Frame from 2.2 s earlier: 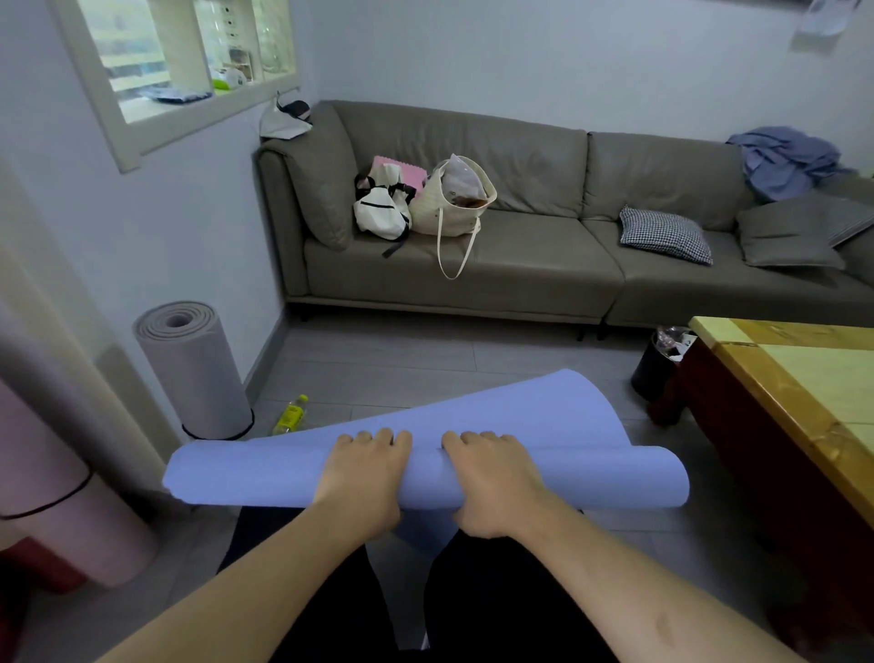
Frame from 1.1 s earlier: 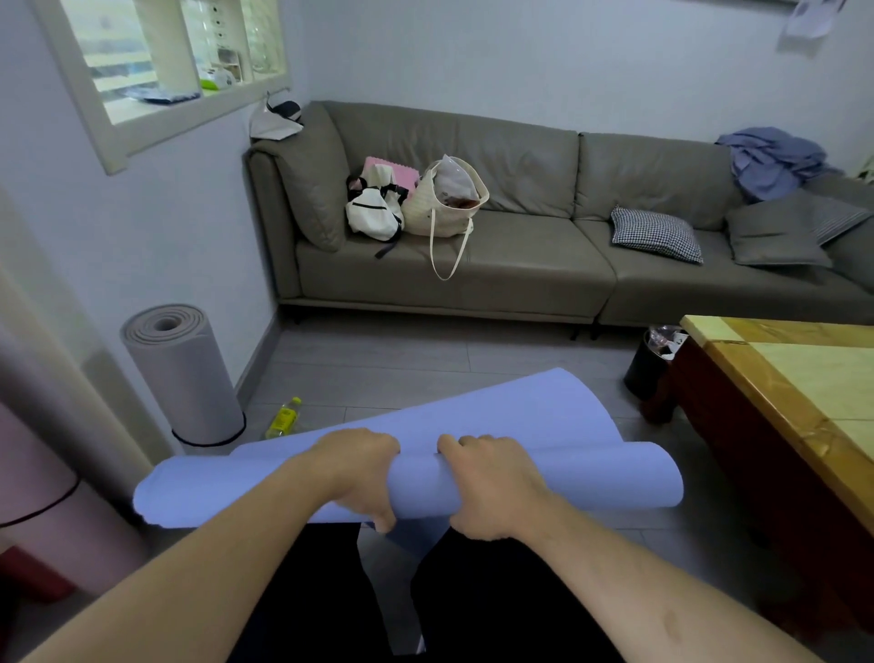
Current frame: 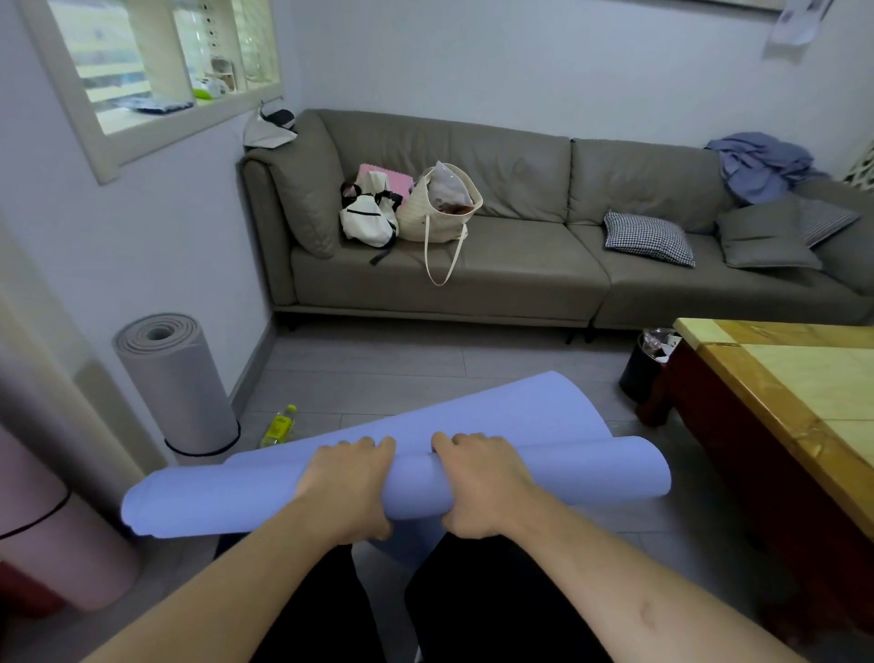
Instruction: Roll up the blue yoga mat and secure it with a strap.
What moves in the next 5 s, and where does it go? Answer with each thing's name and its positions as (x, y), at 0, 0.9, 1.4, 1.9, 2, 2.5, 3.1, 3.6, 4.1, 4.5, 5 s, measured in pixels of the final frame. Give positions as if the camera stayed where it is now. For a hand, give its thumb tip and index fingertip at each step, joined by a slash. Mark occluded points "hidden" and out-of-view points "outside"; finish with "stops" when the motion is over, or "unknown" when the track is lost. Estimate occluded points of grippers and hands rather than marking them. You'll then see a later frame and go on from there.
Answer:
left hand: (384, 517)/(382, 460) (382, 529)/(379, 471) (386, 517)/(385, 462) (386, 521)/(383, 458) (384, 517)/(382, 458) (391, 532)/(381, 470) (387, 543)/(376, 480) (392, 529)/(376, 472) (388, 524)/(384, 464) (384, 529)/(378, 467) (381, 524)/(377, 459)
right hand: (453, 502)/(444, 456) (441, 525)/(435, 458) (444, 505)/(439, 457) (448, 507)/(440, 462) (444, 508)/(436, 462) (443, 513)/(437, 465) (437, 528)/(429, 469) (430, 523)/(429, 465) (435, 515)/(433, 463) (442, 535)/(433, 465) (435, 512)/(427, 460)

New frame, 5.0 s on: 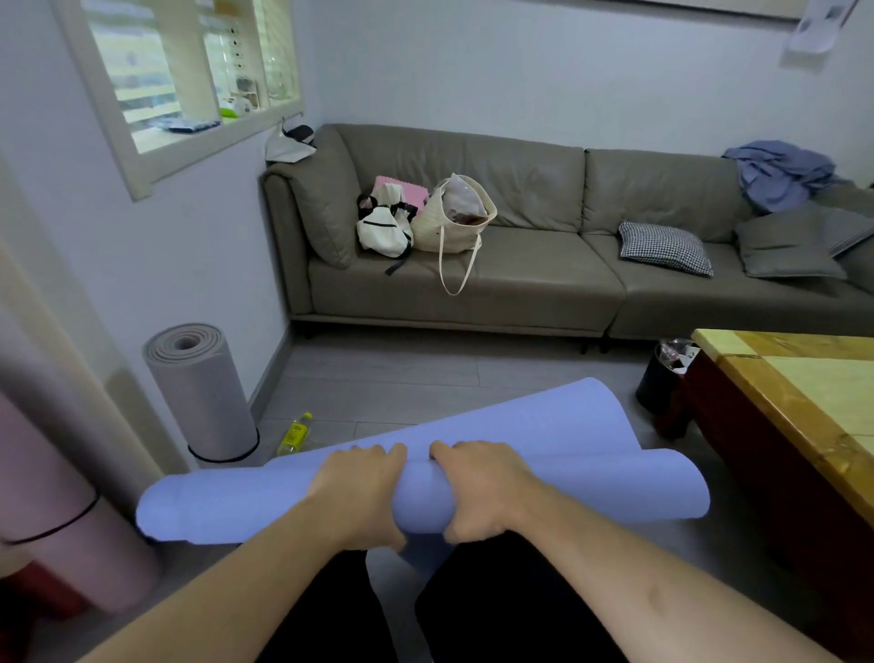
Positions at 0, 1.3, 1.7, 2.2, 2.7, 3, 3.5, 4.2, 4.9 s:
blue yoga mat: (423, 492) (416, 502) (420, 492) (400, 504) (394, 517) (405, 521) (409, 525) (432, 521) (449, 508)
left hand: (400, 533)/(396, 469) (415, 553)/(396, 501) (423, 512)/(393, 471) (215, 509)/(208, 503) (197, 527)/(203, 482) (241, 515)/(229, 484) (211, 520)/(218, 466) (264, 511)/(245, 463) (278, 486)/(274, 466)
right hand: (453, 522)/(445, 470) (440, 547)/(440, 478) (448, 530)/(446, 474) (426, 551)/(427, 477) (395, 583)/(416, 503) (396, 593)/(418, 500) (409, 581)/(428, 499) (450, 591)/(460, 510) (445, 553)/(473, 477)

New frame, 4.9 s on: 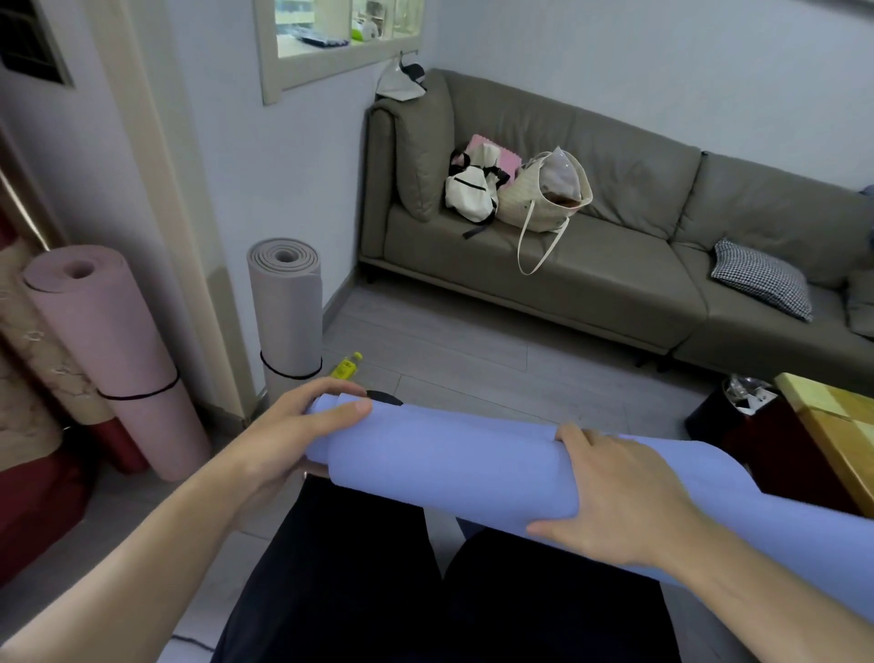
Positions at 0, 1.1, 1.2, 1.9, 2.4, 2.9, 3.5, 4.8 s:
blue yoga mat: (539, 481) (595, 442) (600, 441) (599, 472) (601, 471) (623, 365) (544, 497) (504, 497)
left hand: (380, 413)/(370, 393) (397, 399)/(393, 371) (405, 401)/(397, 370) (425, 403)/(419, 381) (430, 382)/(424, 379) (485, 210)/(483, 203) (354, 405)/(360, 406) (447, 538)/(450, 481)
right hand: (523, 522)/(561, 457) (661, 489)/(669, 426) (668, 479)/(677, 424) (651, 525)/(664, 450) (649, 544)/(661, 459) (661, 438)/(705, 392) (572, 557)/(579, 493) (528, 562)/(535, 495)

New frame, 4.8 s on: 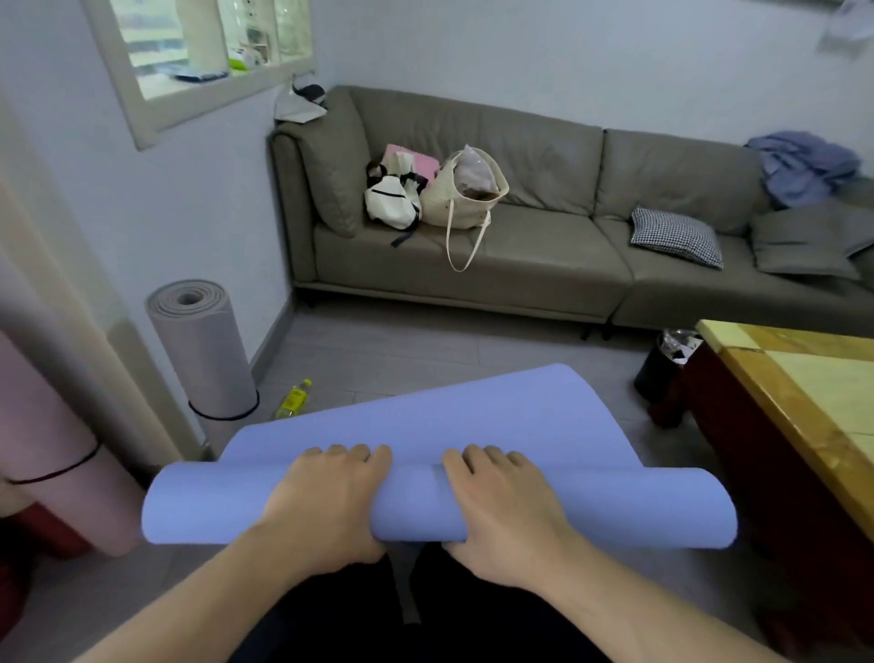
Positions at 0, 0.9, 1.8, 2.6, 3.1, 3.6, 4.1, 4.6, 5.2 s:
blue yoga mat: (426, 492) (441, 485) (437, 462) (431, 475) (431, 478) (433, 468) (433, 457) (429, 466) (434, 466)
left hand: (371, 545)/(371, 489) (417, 523)/(409, 461) (410, 489)/(414, 443) (390, 513)/(403, 455) (407, 515)/(411, 453) (405, 495)/(411, 443) (397, 479)/(407, 427) (393, 508)/(399, 452) (410, 508)/(411, 445)
right hand: (458, 550)/(457, 484) (471, 524)/(466, 469) (466, 506)/(464, 447) (464, 500)/(459, 454) (450, 525)/(453, 464) (463, 499)/(457, 445) (459, 486)/(454, 429) (460, 496)/(452, 447) (454, 506)/(452, 447)

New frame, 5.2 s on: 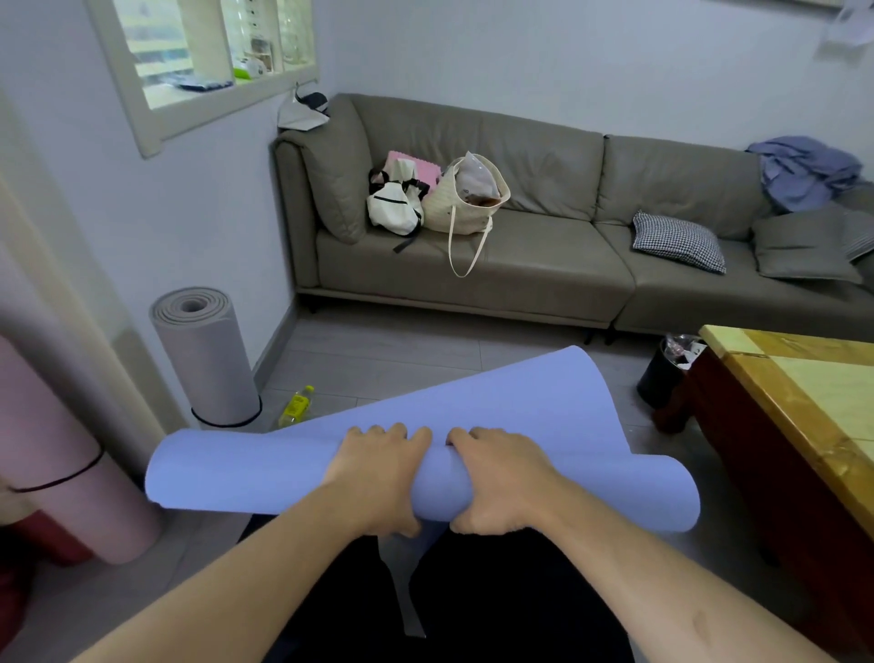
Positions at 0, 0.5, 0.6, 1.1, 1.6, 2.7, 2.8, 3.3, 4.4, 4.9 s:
blue yoga mat: (437, 476) (433, 467) (430, 464) (429, 459) (426, 467) (433, 468) (434, 467) (427, 460) (421, 466) (420, 462)
left hand: (413, 518)/(414, 453) (403, 499)/(409, 443) (408, 497)/(409, 444) (394, 480)/(407, 432) (387, 508)/(396, 453) (401, 513)/(410, 446) (389, 523)/(404, 450) (401, 495)/(403, 439) (409, 511)/(404, 451) (403, 500)/(404, 444)
right hand: (457, 516)/(456, 456) (460, 504)/(455, 443) (463, 508)/(457, 440) (461, 504)/(460, 440) (458, 506)/(456, 447) (458, 506)/(459, 448) (454, 501)/(456, 448) (452, 500)/(449, 436) (456, 507)/(449, 429) (457, 511)/(456, 436)

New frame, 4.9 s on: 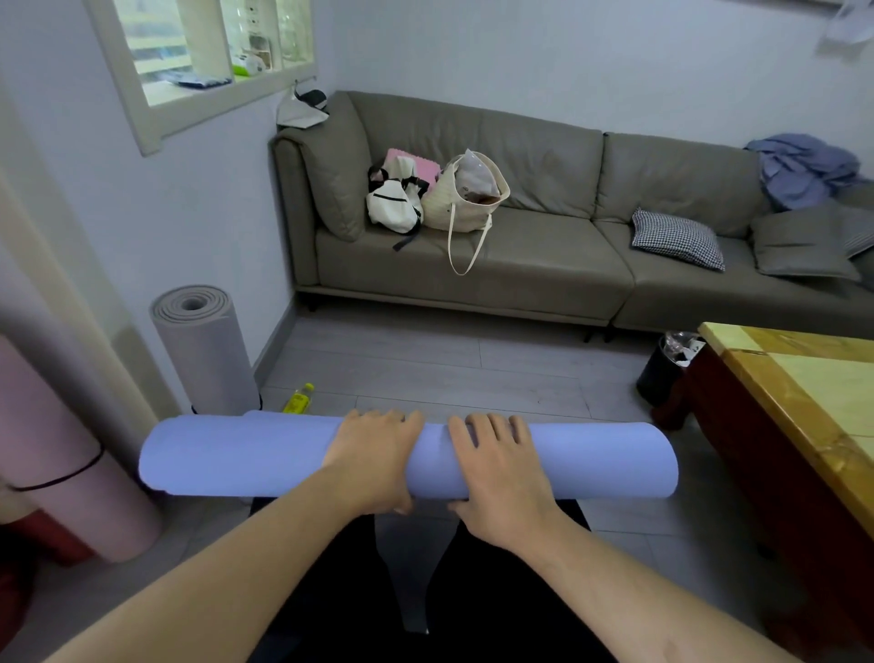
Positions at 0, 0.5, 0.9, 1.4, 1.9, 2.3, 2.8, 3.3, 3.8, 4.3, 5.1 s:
blue yoga mat: (423, 459) (429, 453) (422, 460) (427, 460) (430, 456) (427, 449) (424, 456) (426, 451) (423, 462) (426, 463) (400, 467)
left hand: (406, 497)/(408, 441) (399, 476)/(411, 426) (400, 499)/(408, 445) (410, 485)/(411, 424) (398, 502)/(406, 441) (406, 477)/(413, 421) (409, 495)/(407, 434) (412, 484)/(416, 430) (411, 512)/(406, 451) (354, 427)/(320, 436) (204, 463)/(206, 431)
right hand: (461, 508)/(459, 433) (471, 492)/(464, 445) (466, 501)/(457, 431) (465, 496)/(456, 441) (467, 499)/(463, 436) (466, 495)/(466, 423) (471, 502)/(465, 432) (458, 505)/(457, 420) (467, 507)/(454, 435) (472, 508)/(463, 435) (397, 520)/(405, 455)

